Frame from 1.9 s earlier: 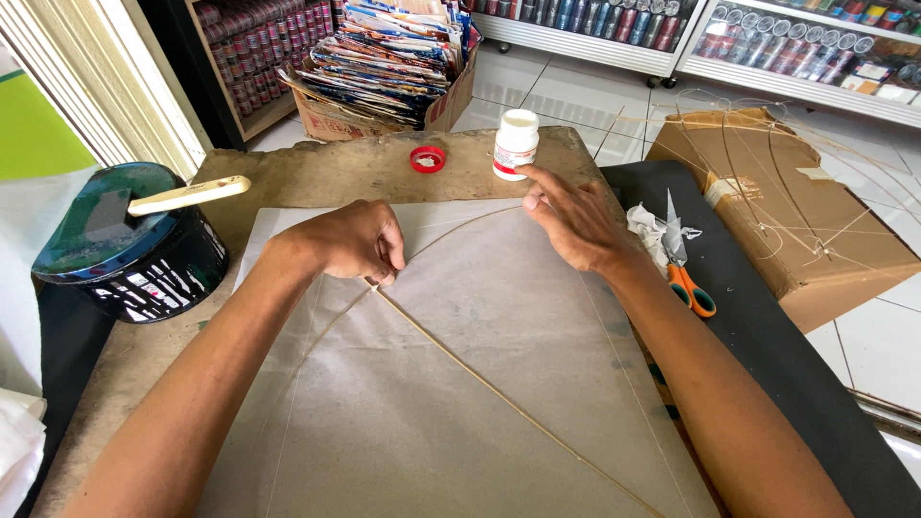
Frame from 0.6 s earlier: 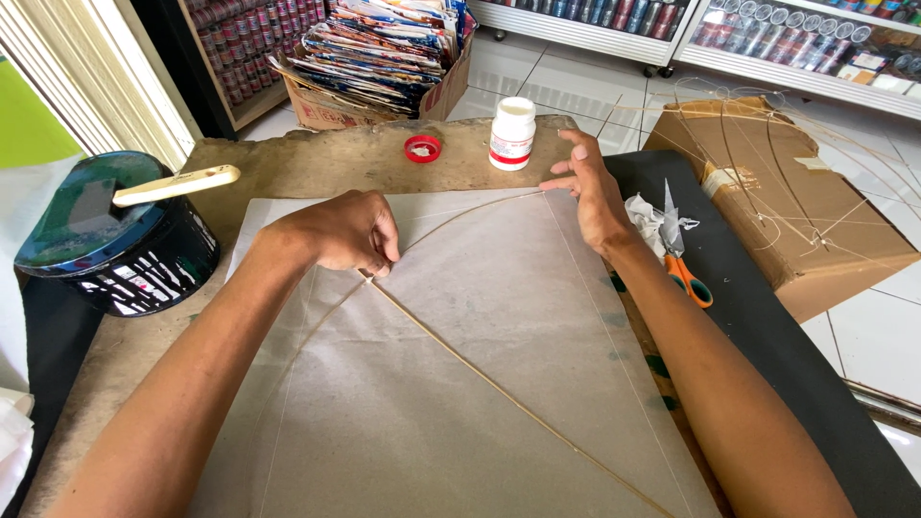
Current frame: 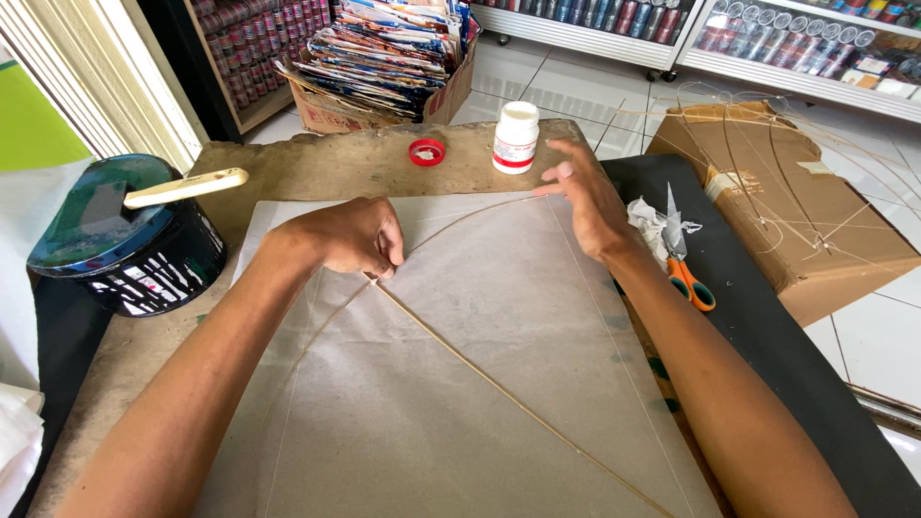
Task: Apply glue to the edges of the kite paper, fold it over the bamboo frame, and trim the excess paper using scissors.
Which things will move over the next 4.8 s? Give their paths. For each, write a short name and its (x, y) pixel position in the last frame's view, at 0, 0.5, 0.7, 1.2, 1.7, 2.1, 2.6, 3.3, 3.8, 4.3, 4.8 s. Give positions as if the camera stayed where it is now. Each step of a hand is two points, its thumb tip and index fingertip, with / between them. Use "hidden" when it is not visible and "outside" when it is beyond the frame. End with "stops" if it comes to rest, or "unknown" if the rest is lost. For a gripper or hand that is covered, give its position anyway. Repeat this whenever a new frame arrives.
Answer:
left hand: (385, 281)/(395, 271) (385, 283)/(396, 271) (383, 283)/(394, 272) (385, 281)/(396, 271) (391, 268)/(393, 276) (383, 256)/(379, 272) (380, 258)/(378, 268) (407, 260)/(393, 269) stops
right hand: (566, 167)/(550, 143) (522, 189)/(512, 153) (510, 195)/(506, 156) (559, 162)/(548, 139) (576, 161)/(551, 144) (571, 165)/(549, 148) (566, 166)/(545, 149) (568, 166)/(543, 159) (564, 168)/(538, 177) (533, 187)/(542, 183) (535, 183)/(542, 180)

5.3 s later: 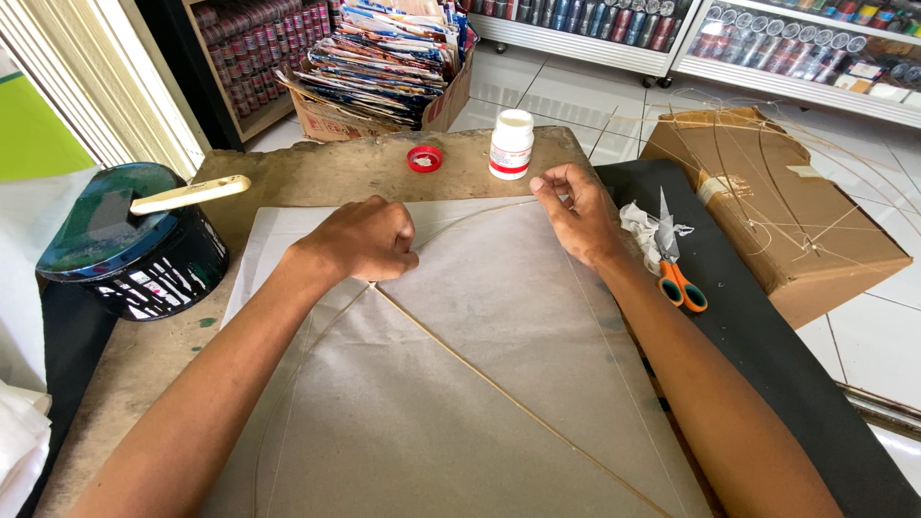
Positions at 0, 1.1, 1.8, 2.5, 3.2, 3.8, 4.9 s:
left hand: (405, 260)/(395, 269) (403, 264)/(403, 262) (406, 263)/(404, 260) (422, 254)/(413, 262) (487, 211)/(484, 214) (487, 217)/(482, 218) (487, 218)/(484, 225)
right hand: (535, 180)/(540, 181) (529, 199)/(520, 178) (538, 191)/(530, 169) (560, 174)/(558, 157) (557, 177)/(557, 157) (544, 192)/(539, 152) (532, 199)/(524, 160)

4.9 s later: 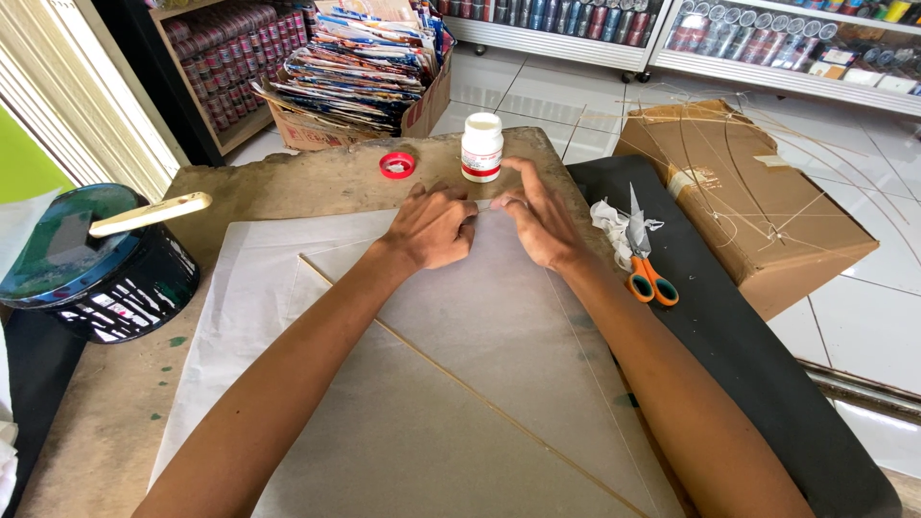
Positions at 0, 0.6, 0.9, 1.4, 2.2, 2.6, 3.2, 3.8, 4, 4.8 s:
left hand: (465, 223)/(464, 231) (465, 224)/(469, 228) (464, 225)/(470, 227) (465, 224)/(471, 225) (465, 225)/(469, 228) (464, 223)/(467, 229) (467, 223)/(465, 229) (462, 218)/(462, 222) (460, 219)/(459, 222) (462, 218)/(471, 208)
right hand: (508, 203)/(499, 165) (507, 203)/(498, 166) (514, 194)/(504, 163) (508, 202)/(496, 167) (510, 194)/(499, 160) (507, 201)/(495, 165) (538, 177)/(531, 150) (550, 175)/(548, 148) (550, 175)/(548, 148) (545, 176)/(540, 153)

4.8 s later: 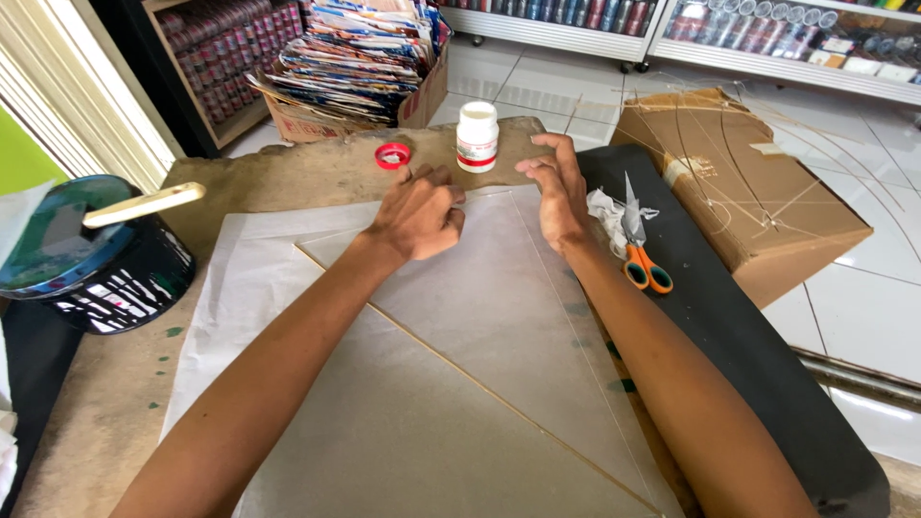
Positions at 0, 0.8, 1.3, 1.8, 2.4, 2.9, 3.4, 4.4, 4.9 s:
orange-handled scissors: (635, 245) (635, 245) (635, 245) (635, 245) (635, 245) (635, 245) (635, 245) (624, 268) (634, 269)
left hand: (454, 208)/(463, 197) (429, 170)/(435, 168) (430, 182)/(425, 189) (441, 193)/(436, 199) (452, 209)/(447, 211) (470, 200)/(474, 202) (469, 210)/(477, 211) (580, 252)/(596, 256) (597, 271)/(612, 288)
right hand: (536, 164)/(531, 141) (531, 167)/(529, 142) (526, 171)/(524, 148) (523, 171)/(518, 152) (521, 175)/(512, 160) (512, 187)/(509, 167) (506, 179)/(511, 175) (634, 288)/(633, 276) (644, 290)/(655, 273)

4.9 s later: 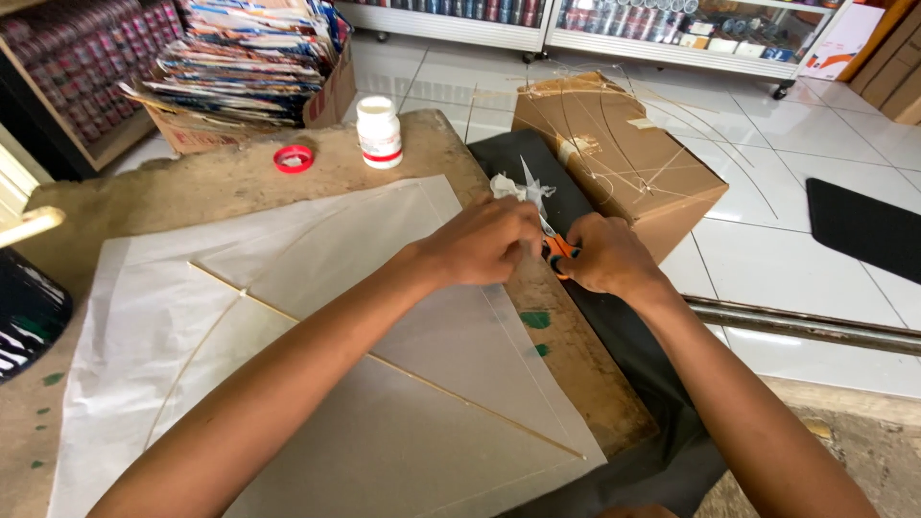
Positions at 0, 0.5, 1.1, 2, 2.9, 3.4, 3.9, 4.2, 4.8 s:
white paper kite with bamboo frame: (350, 344) (350, 344) (350, 344) (322, 358) (341, 358) (317, 366) (324, 363) (328, 365) (335, 367)
orange-handled scissors: (553, 243) (581, 260) (460, 216) (455, 216) (447, 225) (363, 224) (379, 231) stops
left hand: (519, 248)/(534, 261) (373, 233)/(378, 233) (353, 212)/(351, 214) (347, 222)/(346, 221) (319, 236)/(306, 225) (289, 257)/(271, 243) (287, 215)/(283, 212) (301, 191)/(306, 184) (269, 226)/(259, 221)
right hand: (563, 260)/(571, 244) (600, 283)/(599, 286) (469, 252)/(465, 227) (462, 252)/(460, 226) (453, 260)/(453, 227) (377, 259)/(373, 228) (396, 263)/(393, 228) (389, 264)/(391, 230) (392, 254)/(388, 220)

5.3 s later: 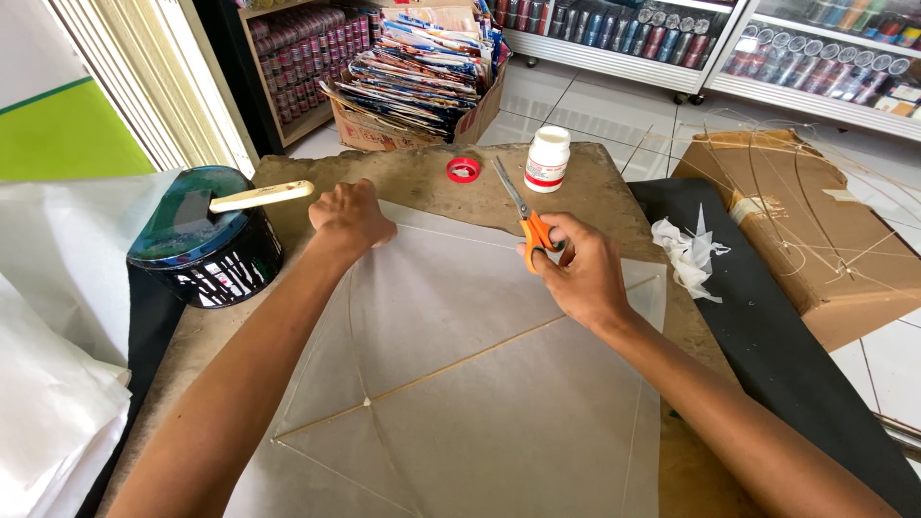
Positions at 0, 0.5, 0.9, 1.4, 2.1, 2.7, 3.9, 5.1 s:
orange-handled scissors: (528, 219) (506, 226) (494, 233) (511, 226) (532, 212) (597, 207) stops
left hand: (377, 233)/(361, 210) (355, 240)/(353, 222) (364, 235)/(361, 226) (478, 200)/(474, 211) (490, 205)/(486, 212) (498, 225)/(506, 222) (499, 212)/(507, 211) (478, 216)/(490, 211)
right hand: (536, 254)/(542, 218) (516, 256)/(516, 224) (511, 267)/(509, 233) (518, 258)/(525, 224) (518, 244)/(533, 217) (606, 232)/(600, 205) (604, 244)/(613, 198) (602, 247)/(612, 203)

